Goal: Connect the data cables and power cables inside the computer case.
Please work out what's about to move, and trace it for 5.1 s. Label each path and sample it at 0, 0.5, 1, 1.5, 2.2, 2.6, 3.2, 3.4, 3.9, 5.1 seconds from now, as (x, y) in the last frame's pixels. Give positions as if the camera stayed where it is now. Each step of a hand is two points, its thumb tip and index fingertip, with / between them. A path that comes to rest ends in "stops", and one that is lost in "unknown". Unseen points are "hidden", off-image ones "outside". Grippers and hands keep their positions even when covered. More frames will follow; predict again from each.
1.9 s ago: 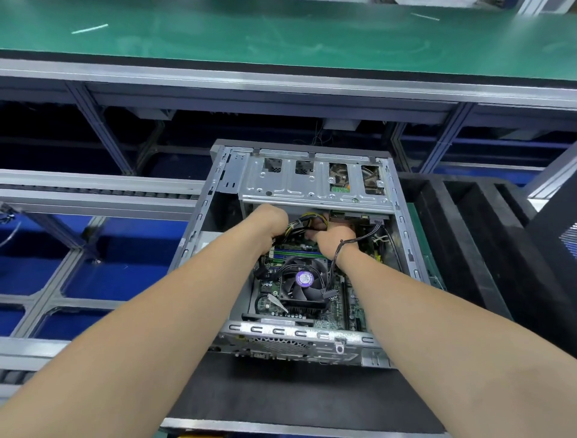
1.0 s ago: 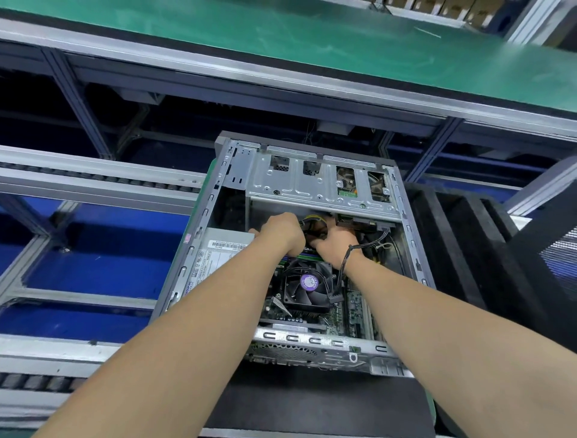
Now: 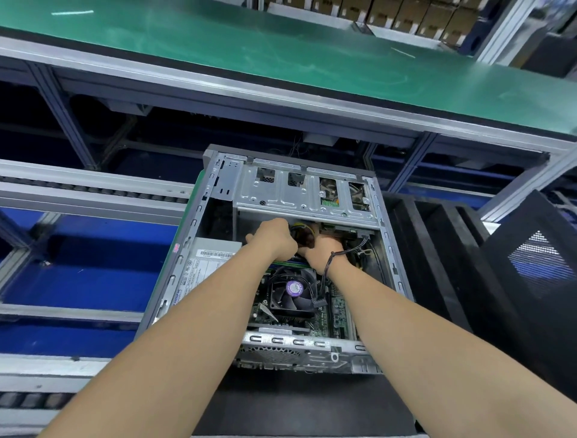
black and yellow power cable bundle: (304, 231) (325, 241) (316, 235) (301, 234) (314, 237) (315, 237) (271, 239) stops
black SATA data cable: hidden hidden hidden hidden hidden hidden hidden (493, 255) (457, 274) (467, 197)
left hand: (284, 244)/(285, 242) (315, 240)/(322, 244) (315, 239)/(313, 238) (303, 252)/(303, 257) (317, 247)/(301, 256) (317, 249)/(301, 258) (445, 232)/(453, 231) (476, 251)/(488, 256) (452, 291)/(460, 290) (435, 165)/(437, 167)
right hand: (297, 248)/(305, 253) (330, 276)/(331, 283) (316, 268)/(318, 264) (321, 250)/(323, 255) (365, 239)/(351, 245) (368, 237)/(344, 243) (465, 203)/(448, 222) (501, 241)/(491, 252) (452, 309)/(458, 311) (462, 231)/(465, 225)

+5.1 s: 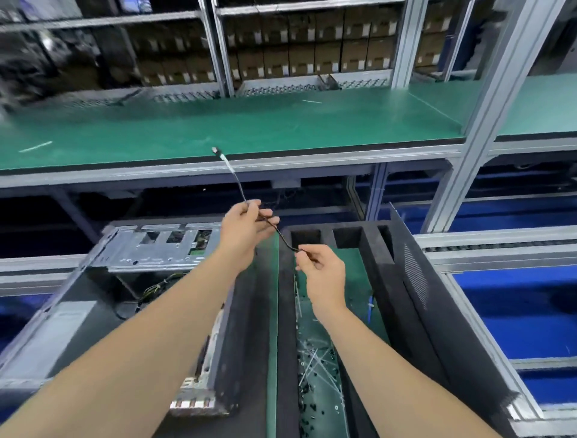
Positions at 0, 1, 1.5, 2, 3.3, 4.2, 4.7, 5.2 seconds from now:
black and yellow power cable bundle: (158, 289) (158, 289) (158, 289) (158, 289) (158, 289) (158, 289) (158, 289) (177, 280)
black SATA data cable: (275, 228) (130, 338) (157, 325) (172, 295) (177, 302) (174, 321) (179, 315) (195, 311)
left hand: (254, 205)/(261, 205) (149, 281)/(152, 300) (173, 287)/(181, 277) (186, 293)/(194, 287) (187, 294)/(186, 291) (181, 325)/(179, 322) (170, 327)/(184, 323) (152, 295)/(168, 288)
right hand: (302, 256)/(300, 250) (165, 273)/(159, 268) (186, 283)/(171, 291) (204, 284)/(185, 290) (199, 281)/(195, 282) (187, 310)/(189, 304) (224, 296)/(217, 301) (214, 303)/(212, 302)

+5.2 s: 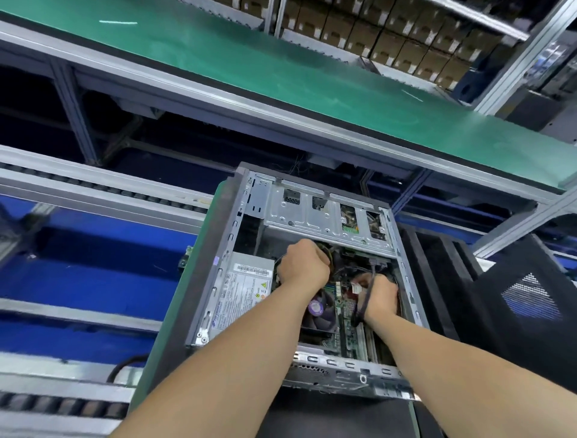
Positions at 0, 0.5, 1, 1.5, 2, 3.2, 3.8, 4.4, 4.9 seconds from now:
black and yellow power cable bundle: (325, 254) (325, 253) (325, 253) (324, 253) (325, 254) (311, 259) stops
black SATA data cable: (367, 296) (369, 299) (368, 298) (369, 297) (366, 297) (378, 291) (364, 283) (362, 285) (356, 276)
left hand: (310, 266)/(328, 262) (313, 268)/(327, 263) (313, 270)/(327, 264) (312, 270)/(324, 263) (315, 275)/(323, 268) (392, 298)/(379, 292) (351, 297)/(351, 292) (348, 301)/(347, 299) (337, 281)/(337, 280)
right hand: (360, 287)/(353, 285) (360, 293)/(350, 285) (361, 293)/(351, 290) (372, 289)/(353, 282) (367, 297)/(354, 287) (354, 359)/(349, 343) (360, 329)/(363, 319) (369, 299)/(361, 287) (336, 354)/(352, 352)

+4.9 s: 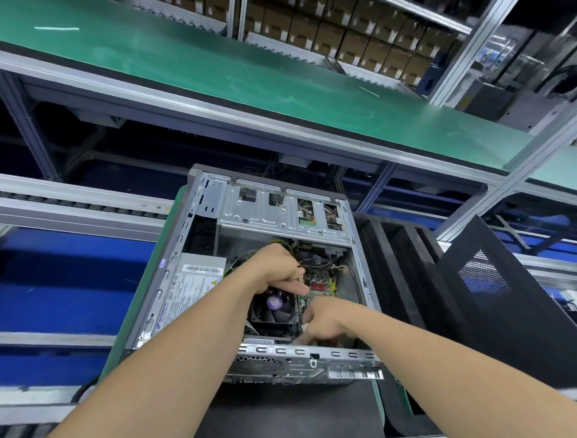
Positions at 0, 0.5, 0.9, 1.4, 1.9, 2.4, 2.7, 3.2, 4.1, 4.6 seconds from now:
black and yellow power cable bundle: (259, 250) (259, 250) (259, 250) (256, 248) (256, 248) (256, 248) (258, 246) (259, 248) (259, 260) (271, 255)
black SATA data cable: (314, 266) (318, 275) (328, 280) (328, 282) (329, 281) (331, 281) (331, 277) (328, 276) (320, 275) (319, 279)
left hand: (295, 273)/(297, 272) (320, 301)/(308, 285) (320, 294)/(316, 293) (318, 294)/(278, 291) (320, 296)/(277, 281) (318, 295)/(277, 280) (316, 293)/(276, 284) (320, 295)/(305, 288) (326, 306)/(308, 262) (331, 296)/(328, 293)
right hand: (297, 344)/(313, 340) (321, 294)/(314, 289) (329, 274)/(319, 272) (326, 278)/(311, 275) (319, 278)/(308, 276) (325, 279)/(315, 282) (321, 276)/(318, 280) (330, 293)/(325, 293) (325, 290)/(327, 291) (320, 290)/(331, 287)

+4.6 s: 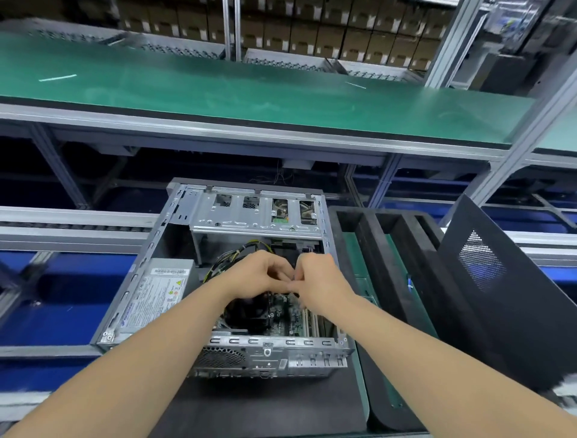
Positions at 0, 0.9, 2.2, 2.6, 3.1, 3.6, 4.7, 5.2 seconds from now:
black and yellow power cable bundle: (236, 254) (241, 247) (236, 258) (231, 261) stops
black SATA data cable: (294, 274) (285, 283) (306, 256) (306, 256) hidden hidden hidden hidden
left hand: (297, 289)/(295, 286) (274, 281)/(275, 269) (210, 260)/(227, 268) (212, 252)/(231, 259) (145, 258)/(169, 246) outside outside outside
right hand: (287, 283)/(299, 279) (277, 272)/(271, 271) (274, 343)/(219, 277) (270, 345)/(215, 282) (160, 261)/(174, 266) outside outside outside

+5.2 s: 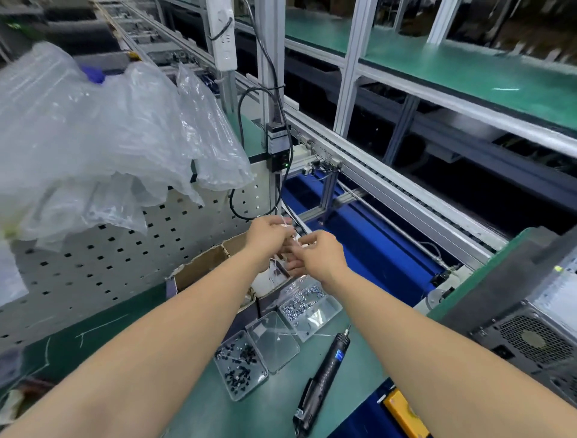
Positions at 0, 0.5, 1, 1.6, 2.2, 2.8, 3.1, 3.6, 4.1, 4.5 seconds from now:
white zip tie: (293, 237) (473, 230) outside outside outside outside outside outside outside outside
left hand: (290, 231)/(289, 225) (455, 207)/(460, 214) outside outside outside outside outside outside outside outside
right hand: (287, 245)/(298, 246) (495, 241)/(486, 240) outside outside outside outside outside outside outside outside

